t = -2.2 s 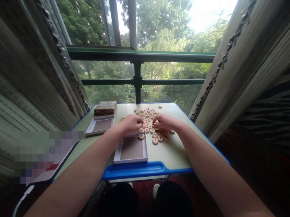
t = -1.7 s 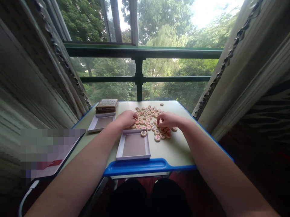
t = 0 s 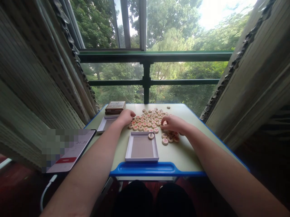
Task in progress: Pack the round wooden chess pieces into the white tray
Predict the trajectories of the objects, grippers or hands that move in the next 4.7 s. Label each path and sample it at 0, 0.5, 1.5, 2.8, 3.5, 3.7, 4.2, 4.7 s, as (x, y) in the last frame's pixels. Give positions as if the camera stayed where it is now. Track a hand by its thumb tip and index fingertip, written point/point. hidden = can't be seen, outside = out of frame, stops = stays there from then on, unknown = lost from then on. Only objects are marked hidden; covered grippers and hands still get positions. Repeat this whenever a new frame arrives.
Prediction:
round wooden chess piece: hidden (162, 126) (151, 138) (153, 142) stops
left hand: (132, 119)/(136, 117) (137, 117)/(138, 115) (150, 125)/(151, 123) (148, 135)/(148, 134) (149, 120)/(147, 121) (142, 118)/(143, 114) (145, 120)/(148, 120) (145, 123)/(149, 123)
right hand: (162, 127)/(162, 125) (161, 125)/(161, 124) (152, 134)/(151, 131) (165, 113)/(166, 116) (169, 117)/(167, 119) (165, 118)/(163, 119) (174, 122)/(168, 119) (164, 121)/(161, 122)

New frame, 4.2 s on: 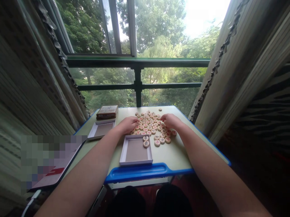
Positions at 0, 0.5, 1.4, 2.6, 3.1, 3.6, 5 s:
left hand: (137, 123)/(141, 123) (138, 126)/(141, 125) (134, 126)/(141, 124) (135, 113)/(137, 111) (129, 107)/(137, 114) (125, 106)/(132, 112) (137, 115)/(136, 122)
right hand: (165, 123)/(160, 121) (156, 123)/(153, 124) (166, 118)/(163, 117) (158, 117)/(156, 115) (155, 123)/(154, 124) (154, 121)/(153, 121) (153, 118)/(150, 118)

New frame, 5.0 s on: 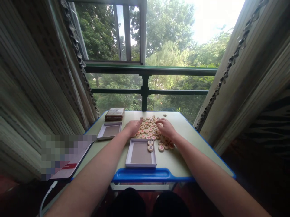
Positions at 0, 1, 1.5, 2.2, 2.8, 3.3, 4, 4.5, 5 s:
round wooden chess piece: hidden (153, 110) (151, 121) (151, 123) (152, 124) (151, 123) (152, 123) (151, 132) (149, 140)
left hand: (143, 119)/(141, 126) (137, 120)/(140, 116) (149, 124)/(145, 118) (151, 126)/(152, 121) (151, 128)/(153, 122) (150, 127)/(153, 121) (152, 127)/(153, 122) (149, 132)/(148, 132) (146, 140)/(145, 140)
right hand: (158, 123)/(155, 123) (152, 112)/(151, 110) (151, 122)/(149, 117) (154, 123)/(153, 120) (153, 126)/(154, 123) (154, 124)/(153, 123) (154, 124)/(154, 123) (153, 133)/(151, 131) (152, 139)/(150, 139)

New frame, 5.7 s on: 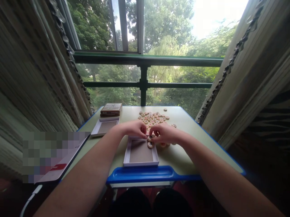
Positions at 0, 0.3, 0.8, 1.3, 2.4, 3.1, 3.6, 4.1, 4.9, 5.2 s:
left hand: (146, 139)/(144, 137) (146, 141)/(144, 137) (148, 141)/(146, 137) (146, 139)/(145, 137) (146, 139)/(145, 136) (146, 134)/(146, 135) (134, 125)/(139, 121) (130, 121)/(135, 117) (133, 128)/(133, 127) (134, 129)/(134, 127)
right hand: (152, 141)/(150, 138) (151, 141)/(151, 137) (152, 141)/(151, 137) (152, 141)/(151, 137) (155, 146)/(149, 147) (160, 122)/(157, 122) (156, 129)/(153, 129) (155, 128)/(153, 128) (156, 126)/(154, 126) (155, 127)/(154, 126)

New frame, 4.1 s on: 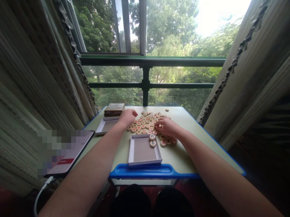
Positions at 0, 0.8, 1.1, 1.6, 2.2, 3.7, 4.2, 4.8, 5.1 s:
round wooden chess piece: hidden hidden hidden hidden (137, 128) (151, 119) (151, 119) (157, 140) (154, 144)
left hand: (132, 120)/(137, 117) (135, 127)/(135, 126) (136, 128)/(136, 127) unknown
right hand: (156, 127)/(154, 127) (157, 126)/(155, 126) (156, 126)/(155, 126) (156, 127)/(154, 127) (157, 127)/(154, 127) (153, 124)/(152, 118) (152, 123)/(151, 118) (157, 144)/(157, 141) (156, 147)/(155, 145)

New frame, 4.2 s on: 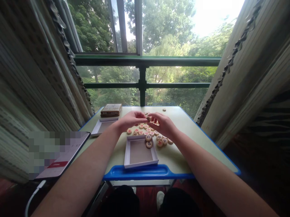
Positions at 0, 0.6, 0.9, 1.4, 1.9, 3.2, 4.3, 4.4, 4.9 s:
round wooden chess piece: (148, 118) (154, 139) (151, 144) stops
left hand: (149, 120)/(146, 119) (144, 136)/(144, 133) (143, 136)/(143, 135) (143, 142)/(143, 136) (146, 143)/(143, 136) (145, 143)/(145, 136) (144, 130)/(145, 130) (143, 131)/(144, 129) (144, 129)/(142, 127)
right hand: (148, 123)/(147, 117) (153, 143)/(153, 140) (153, 146)/(152, 144) (153, 146)/(152, 142) (152, 146)/(152, 144) (152, 138)/(151, 139) (162, 129)/(163, 126) (162, 128)/(162, 126) (159, 129)/(160, 128)

